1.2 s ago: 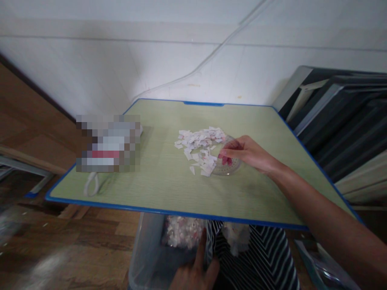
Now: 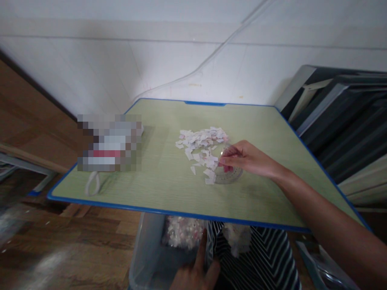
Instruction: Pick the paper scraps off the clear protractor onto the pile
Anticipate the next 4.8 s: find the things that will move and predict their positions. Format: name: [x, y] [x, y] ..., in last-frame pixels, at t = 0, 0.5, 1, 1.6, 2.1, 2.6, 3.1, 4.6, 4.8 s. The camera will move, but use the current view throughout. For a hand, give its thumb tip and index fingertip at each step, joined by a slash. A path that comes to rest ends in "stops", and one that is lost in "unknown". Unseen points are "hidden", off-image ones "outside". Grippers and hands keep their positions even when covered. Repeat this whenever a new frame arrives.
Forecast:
clear plastic protractor: [228, 165] [228, 162] [234, 166] [235, 172] [244, 193] [225, 166] [247, 193] [215, 165] [215, 165]
small bunch of white paper scraps: [210, 176] [209, 177] [211, 185] [216, 191] [243, 222] [254, 223] [253, 223] hidden hidden
right hand: [218, 162]/[223, 169] [218, 158]/[223, 167] [223, 162]/[229, 170] [222, 169]/[230, 176] [236, 196]/[240, 200] [217, 162]/[220, 168] [242, 197]/[244, 200] [209, 157]/[212, 165] [209, 156]/[211, 166]

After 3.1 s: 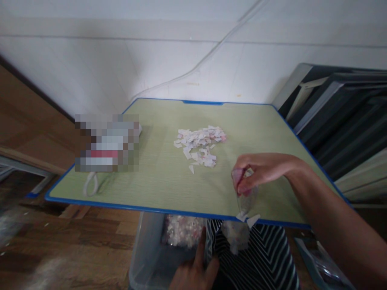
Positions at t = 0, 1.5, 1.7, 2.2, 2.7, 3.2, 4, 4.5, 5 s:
clear plastic protractor: [244, 191] [213, 163] [213, 163] [216, 169] [221, 169] [224, 173] [241, 186] [248, 191] [215, 163]
triangular white paper scrap: [192, 168] [192, 168] [191, 169] [196, 183] [197, 185] [197, 185] [239, 206] [256, 220] hidden
right hand: [240, 195]/[242, 198] [207, 155]/[211, 164] [207, 155]/[209, 164] [209, 162]/[212, 168] [212, 161]/[216, 168] [214, 168]/[219, 174] [229, 183]/[236, 185] [245, 196]/[245, 197] [207, 158]/[212, 165]

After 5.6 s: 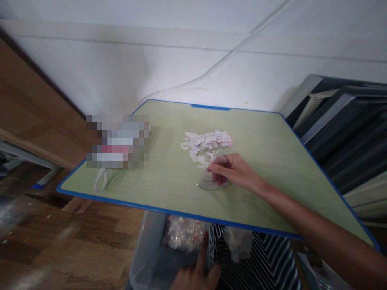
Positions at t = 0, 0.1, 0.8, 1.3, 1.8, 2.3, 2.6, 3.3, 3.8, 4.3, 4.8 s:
clear plastic protractor: [214, 176] [209, 185] [217, 169] [223, 164] [223, 167] [221, 160] [224, 166] [226, 169] [220, 171] [222, 175] [225, 166]
overlapping white paper scraps: hidden hidden hidden hidden hidden hidden hidden [199, 178] [200, 178] [203, 165] [205, 174]
right hand: [207, 168]/[212, 175] [201, 178]/[206, 185] [211, 160]/[213, 168] [217, 155]/[221, 165] [218, 158]/[221, 166] [217, 150]/[220, 160] [216, 158]/[222, 168] [218, 161]/[223, 168] [214, 160]/[220, 170] [213, 168]/[219, 174] [216, 161]/[221, 169]

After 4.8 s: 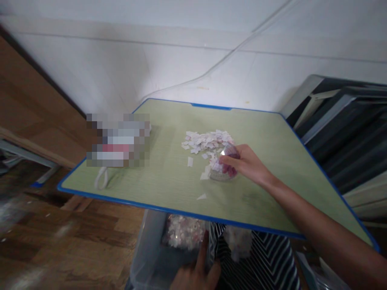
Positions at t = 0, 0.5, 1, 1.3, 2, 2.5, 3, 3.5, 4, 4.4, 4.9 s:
clear plastic protractor: [225, 165] [223, 171] [225, 181] [235, 169] [234, 171] [230, 164] [228, 170] [228, 167] [230, 186] [232, 180] [233, 177]
triangular white paper scrap: [202, 197] [202, 197] [201, 201] [217, 203] stops
overlapping white paper scraps: [206, 173] [205, 180] [209, 194] [211, 193] [211, 193] [211, 193] [211, 193] [214, 186] [209, 187] [211, 177] [213, 178]
right hand: [217, 161]/[222, 169] [215, 165]/[223, 172] [216, 171]/[223, 178] [224, 164]/[231, 171] [223, 165]/[230, 171] [222, 159]/[228, 166] [219, 165]/[226, 173] [222, 163]/[229, 172] [229, 185]/[230, 191] [226, 181]/[229, 186] [226, 181]/[228, 184]

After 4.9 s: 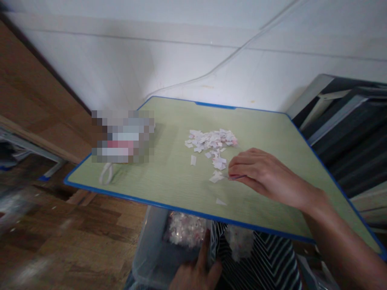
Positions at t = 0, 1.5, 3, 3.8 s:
clear plastic protractor: [237, 176] [235, 165] [235, 168] [237, 169]
overlapping white paper scraps: [216, 176] [218, 183] [218, 183] [219, 189]
right hand: [230, 180]/[231, 183] [228, 159]/[228, 158] [227, 161]/[227, 160] [226, 162]/[227, 162]

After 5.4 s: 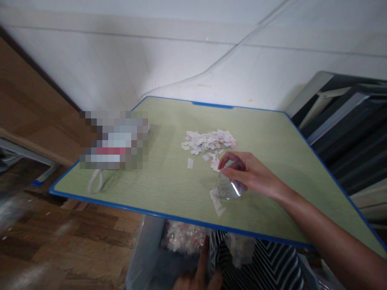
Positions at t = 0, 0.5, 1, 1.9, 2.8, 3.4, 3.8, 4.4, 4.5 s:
clear plastic protractor: [229, 180] [229, 181] [224, 174] [232, 180] [229, 181] [230, 171] [220, 190] [232, 179] [228, 185]
overlapping white paper scraps: [215, 199] [215, 199] [215, 189] [219, 185] [217, 189] [220, 181] [212, 204] [207, 201] [207, 201]
right hand: [220, 172]/[221, 171] [220, 172]/[220, 172] [219, 178]/[218, 180] [221, 179]/[217, 179] [221, 176]/[219, 177] [221, 169]/[218, 170] [216, 179]/[214, 180] [221, 171]/[220, 171] [219, 177]/[218, 176]

